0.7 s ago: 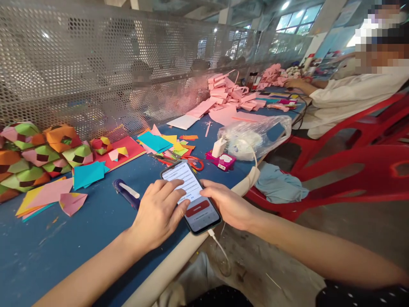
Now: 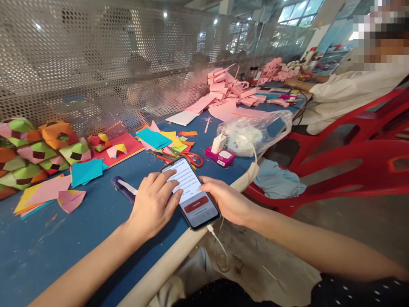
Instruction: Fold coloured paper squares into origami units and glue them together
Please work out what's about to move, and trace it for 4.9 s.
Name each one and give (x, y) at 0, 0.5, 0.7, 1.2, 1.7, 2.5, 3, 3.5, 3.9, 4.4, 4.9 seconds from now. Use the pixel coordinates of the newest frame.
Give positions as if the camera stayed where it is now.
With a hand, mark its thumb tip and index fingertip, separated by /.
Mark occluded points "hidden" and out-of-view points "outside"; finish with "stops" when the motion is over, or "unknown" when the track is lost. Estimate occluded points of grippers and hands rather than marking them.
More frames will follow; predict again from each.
black smartphone with charging cable: (192, 194) (191, 194) (191, 196) (193, 193) (192, 195) (187, 187) (181, 157) (176, 149) stops
left hand: (179, 192)/(180, 186) (184, 205)/(185, 197) (185, 210)/(187, 203) (184, 237)/(191, 230) (184, 260)/(190, 249) (176, 264)/(184, 251) (169, 276)/(174, 260) (148, 277)/(153, 263) (141, 282)/(148, 268) (141, 288)/(147, 272) (139, 285)/(147, 269)
right hand: (198, 189)/(188, 185) (196, 187)/(189, 186) (194, 180)/(187, 185) (195, 176)/(185, 182) (197, 187)/(189, 183) (194, 176)/(186, 180) (182, 143)/(177, 148) (176, 134)/(174, 142) (174, 143)/(176, 145) (173, 153)/(177, 146) (175, 154)/(179, 143)

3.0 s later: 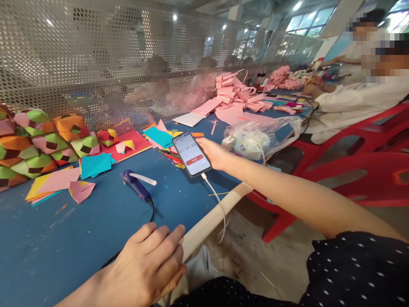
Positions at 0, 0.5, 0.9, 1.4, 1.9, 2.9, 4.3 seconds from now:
black smartphone with charging cable: (192, 153) (186, 147) (187, 148) (186, 149) (184, 149) (192, 139) (188, 136)
left hand: (181, 264)/(185, 250) (159, 264)/(164, 252) (153, 269)/(159, 255) (152, 274)/(158, 259) (150, 271)/(157, 257) unknown
right hand: (192, 140)/(187, 145) (185, 132)/(182, 140) (182, 141)/(184, 143) (181, 151)/(184, 145) (182, 152)/(187, 142) (178, 135)/(180, 131) (139, 200)/(139, 187)

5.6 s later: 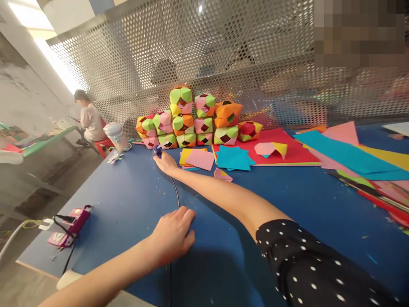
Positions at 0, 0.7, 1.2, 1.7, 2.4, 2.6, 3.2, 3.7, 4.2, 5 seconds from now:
purple hot glue gun: (158, 153) (155, 162) (150, 161) stops
pink and yellow folded origami unit: (222, 175) (222, 175) (222, 175) (222, 175) (222, 175) (222, 175) (232, 183) (235, 184) (223, 181) (261, 162)
left hand: (190, 230)/(192, 223) (112, 205)/(121, 200) (111, 200)/(114, 197) (157, 203)/(160, 205) (210, 160)/(211, 168) (213, 160)/(212, 162) (227, 177)/(229, 175) (236, 183)/(236, 175) (217, 176)/(224, 172) (208, 158)/(210, 161)
right hand: (155, 158)/(158, 156) (149, 163)/(156, 163) (138, 164)/(149, 169) (150, 168)/(155, 166) (249, 168)/(244, 167) (248, 170)/(244, 170) (241, 180)/(238, 181) (241, 178)/(243, 183) (247, 168)/(241, 162) (271, 156)/(268, 161)

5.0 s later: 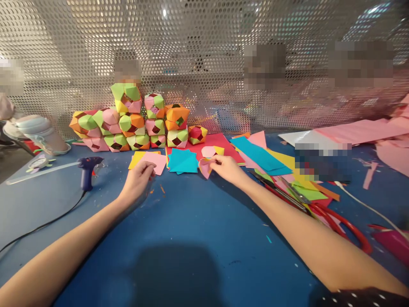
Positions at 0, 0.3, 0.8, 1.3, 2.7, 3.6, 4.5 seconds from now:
pink and yellow folded origami unit: (205, 167) (213, 160) (217, 163) stops
pink paper square: (153, 161) (153, 161) (150, 163) (159, 162) (192, 198) stops
left hand: (154, 167)/(157, 170) (155, 171)/(155, 173) (168, 195)/(161, 200) (170, 195)/(170, 200) (201, 218)/(197, 228) (202, 222)/(201, 236) (171, 181)/(167, 190)
right hand: (211, 163)/(209, 167) (214, 158)/(209, 155) (155, 175)/(157, 173) (173, 161)/(170, 166) (206, 221)/(206, 226) (206, 224)/(209, 230) (243, 165)/(243, 166)

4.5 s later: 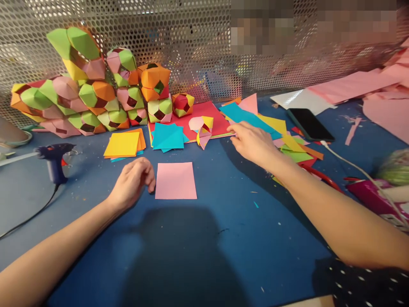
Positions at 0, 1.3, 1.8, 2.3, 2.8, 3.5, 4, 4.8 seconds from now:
pink paper square: (176, 181) (176, 181) (176, 181) (175, 183) (175, 184) (185, 180) (175, 165) (183, 192)
left hand: (151, 164)/(147, 175) (152, 162)/(149, 168) (152, 164)/(154, 160) (162, 176)/(163, 170) (160, 171)/(160, 160) (168, 175)/(163, 159) (158, 167)/(154, 155) (168, 180)/(171, 179)
right hand: (230, 135)/(229, 137) (221, 141)/(218, 138) (195, 169)/(191, 157) (190, 184)/(185, 173) (193, 170)/(191, 163) (203, 156)/(201, 155) (213, 144)/(211, 142) (190, 173)/(187, 163)

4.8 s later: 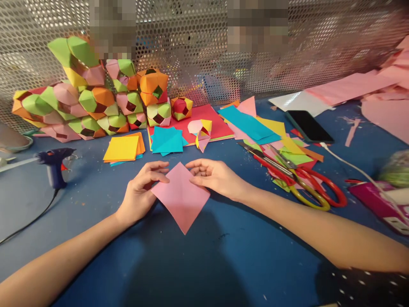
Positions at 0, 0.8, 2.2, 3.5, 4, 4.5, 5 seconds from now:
left hand: (167, 184)/(170, 183) (160, 182)/(168, 176) (158, 184)/(166, 185) (165, 185)/(168, 187) (164, 184)/(167, 187) (162, 184)/(168, 183) (170, 198)/(165, 202)
right hand: (190, 177)/(186, 167) (193, 189)/(187, 193) (188, 208)/(184, 208) (190, 211)/(188, 212) (194, 215)/(188, 214) stops

